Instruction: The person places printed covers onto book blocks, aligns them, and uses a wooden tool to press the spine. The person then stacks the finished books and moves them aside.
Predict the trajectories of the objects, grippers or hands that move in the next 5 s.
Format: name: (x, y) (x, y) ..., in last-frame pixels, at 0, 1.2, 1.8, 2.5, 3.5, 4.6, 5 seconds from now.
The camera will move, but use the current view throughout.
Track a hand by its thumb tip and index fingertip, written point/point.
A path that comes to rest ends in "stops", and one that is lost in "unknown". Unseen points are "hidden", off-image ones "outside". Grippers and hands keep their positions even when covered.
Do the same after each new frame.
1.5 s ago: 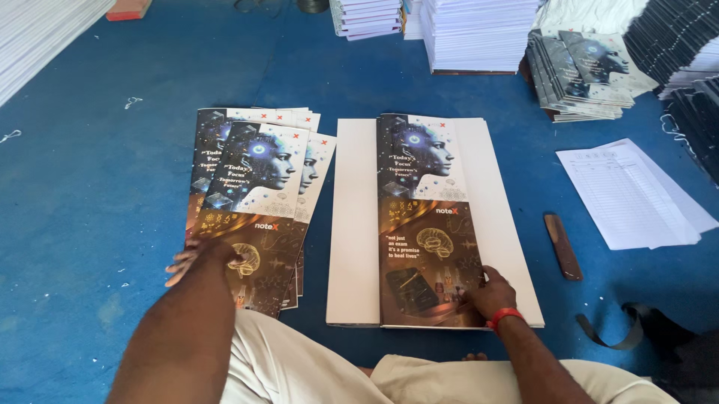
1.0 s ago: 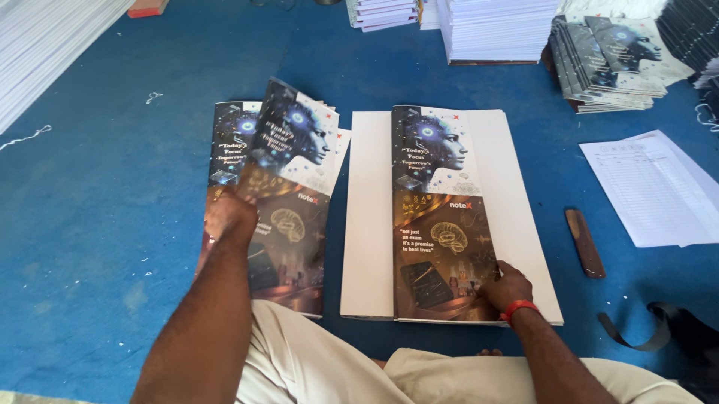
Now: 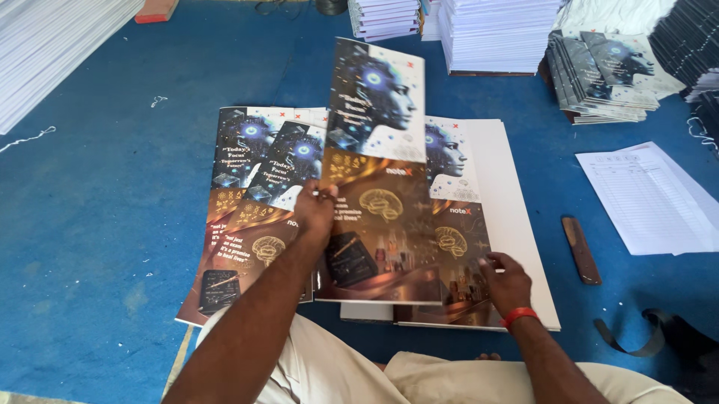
noteX printed notebook: (376, 166) (443, 209) (443, 209) (443, 209) (443, 209) hidden hidden
noteX printed notebook: (273, 213) (280, 216) (293, 219) (305, 180) (421, 184) (457, 207) (457, 207)
noteX printed notebook: (228, 196) (228, 196) (228, 196) (228, 196) (228, 196) (258, 195) (265, 193)
left hand: (335, 188)/(329, 189) (267, 221)/(251, 211) (260, 233)/(236, 223) (263, 184)/(251, 180) (374, 202)/(372, 203) (264, 228)/(230, 218) (255, 252)/(197, 238)
right hand: (481, 261)/(490, 255) (495, 271)/(502, 257) (495, 270)/(502, 255) (494, 273)/(506, 254) (488, 244)/(471, 245) (494, 271)/(508, 252) (479, 282)/(496, 260)

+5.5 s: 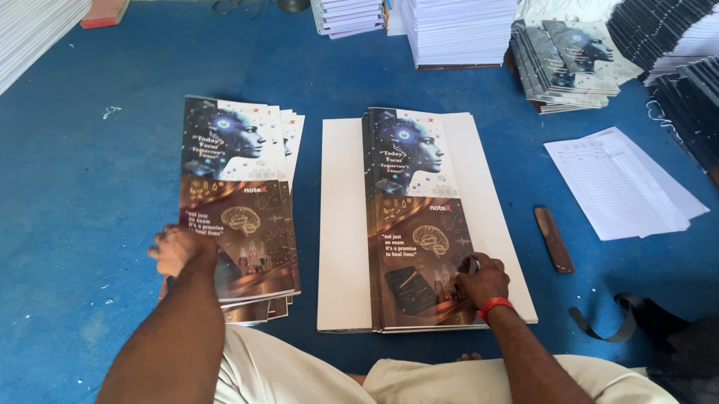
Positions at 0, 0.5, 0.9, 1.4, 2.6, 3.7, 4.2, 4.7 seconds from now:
noteX printed notebook: (233, 193) (265, 150) (343, 127) (400, 184) (423, 210) stops
noteX printed notebook: hidden (246, 199) (246, 199) (246, 199) (244, 194) (259, 190) (265, 180) (280, 124)
left hand: (225, 243)/(173, 235) (234, 186)/(222, 175) (303, 186)/(291, 172) (356, 225)/(350, 207) (243, 226)/(205, 216) (256, 248)/(195, 243) (238, 213)/(214, 207) (252, 187)/(243, 172)
right hand: (457, 279)/(473, 256) (468, 259)/(478, 241) (471, 252)/(479, 242) (468, 241)/(445, 246) (466, 277)/(474, 253) (470, 277)/(475, 255) (467, 277)/(475, 260) (470, 271)/(480, 251)

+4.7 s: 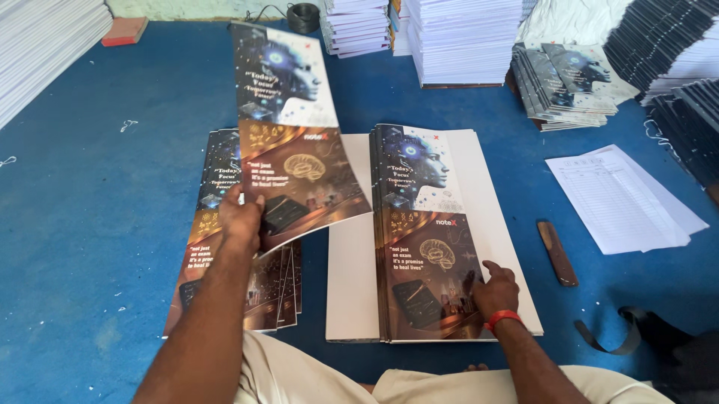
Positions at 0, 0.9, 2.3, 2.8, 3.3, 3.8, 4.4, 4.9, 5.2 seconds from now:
noteX printed notebook: (292, 138) (412, 220) (430, 223) (430, 223) (430, 223) (430, 223) hidden hidden hidden
noteX printed notebook: (210, 230) (210, 230) (242, 216) (256, 186) (336, 145) (397, 205) (431, 223) stops
left hand: (264, 198)/(256, 184) (377, 260)/(371, 246) (235, 270)/(180, 261) (219, 217)/(210, 221) (292, 200)/(289, 197) (351, 237)/(350, 234) (357, 247)/(351, 241) (251, 246)/(231, 230) (248, 283)/(186, 256)
right hand: (477, 282)/(486, 263) (480, 260)/(468, 267) (473, 289)/(484, 267) (469, 293)/(479, 273) (469, 284)/(478, 273) (472, 265)/(474, 260) (474, 280)/(484, 258) stops

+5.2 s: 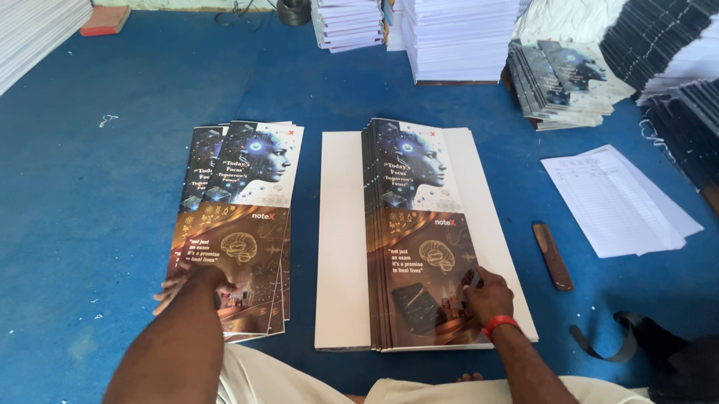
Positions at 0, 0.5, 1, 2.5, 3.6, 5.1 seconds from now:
noteX printed notebook: (240, 219) (262, 210) (307, 155) (424, 228) stops
noteX printed notebook: (191, 202) (191, 202) (191, 202) (191, 202) (248, 205) (414, 226)
left hand: (238, 288)/(172, 260) (223, 239)/(192, 250) (262, 205)/(261, 208) (272, 238)/(252, 231) (200, 233)/(190, 237) (366, 265)/(366, 259)
right hand: (466, 287)/(478, 267) (465, 289)/(477, 269) (475, 282)/(484, 262) (481, 295)/(488, 273) (478, 283)/(490, 270) (452, 290)/(461, 280)

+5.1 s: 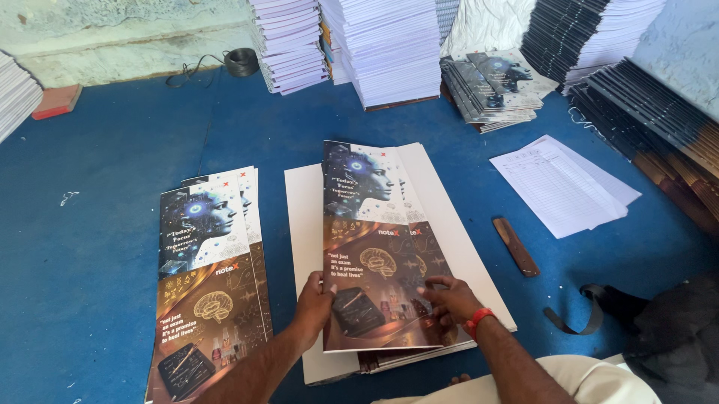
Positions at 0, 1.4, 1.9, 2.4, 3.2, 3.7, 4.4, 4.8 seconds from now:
noteX printed notebook: (370, 239) (390, 240) (390, 240) (390, 240) (390, 240) hidden hidden hidden
noteX printed notebook: (206, 283) (202, 275) (207, 263) (248, 198) (351, 248) (375, 247) stops
noteX printed notebook: hidden hidden hidden (179, 278) (179, 278) (179, 278) (204, 268) (224, 263)
left hand: (335, 285)/(335, 280) (208, 324)/(168, 317) (179, 289)/(158, 297) (224, 248)/(217, 241) (326, 276)/(326, 265) (284, 265)/(270, 254) (217, 316)/(204, 317) (222, 321)/(211, 321)
right hand: (422, 293)/(430, 282) (447, 292)/(453, 276) (444, 291)/(451, 275) (449, 289)/(453, 268) (419, 298)/(422, 283) (460, 291)/(457, 272) (450, 295)/(456, 278) (449, 295)/(456, 279)

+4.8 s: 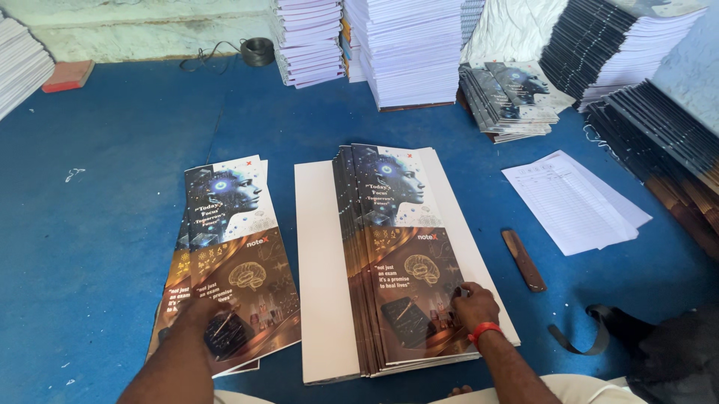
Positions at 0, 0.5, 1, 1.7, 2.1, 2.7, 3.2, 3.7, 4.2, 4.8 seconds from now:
noteX printed notebook: (236, 254) (247, 233) (259, 180) (364, 200) (376, 236) (397, 242) stops
noteX printed notebook: (176, 269) (176, 269) (176, 269) (176, 269) (176, 269) (176, 269) (208, 260) (218, 261) (222, 247) (279, 192)
left hand: (225, 312)/(213, 311) (217, 275)/(205, 264) (232, 243)/(217, 219) (330, 255)/(323, 241) (346, 277)/(341, 268) (263, 269)/(251, 258) (211, 306)/(193, 293) (212, 325)/(159, 307) (192, 276)/(175, 273) (251, 225)/(239, 224)
right hand: (455, 300)/(463, 285) (447, 303)/(452, 287) (452, 294)/(459, 274) (435, 273)/(425, 268) (424, 300)/(428, 280) (456, 297)/(462, 280) (456, 304)/(454, 294) stops

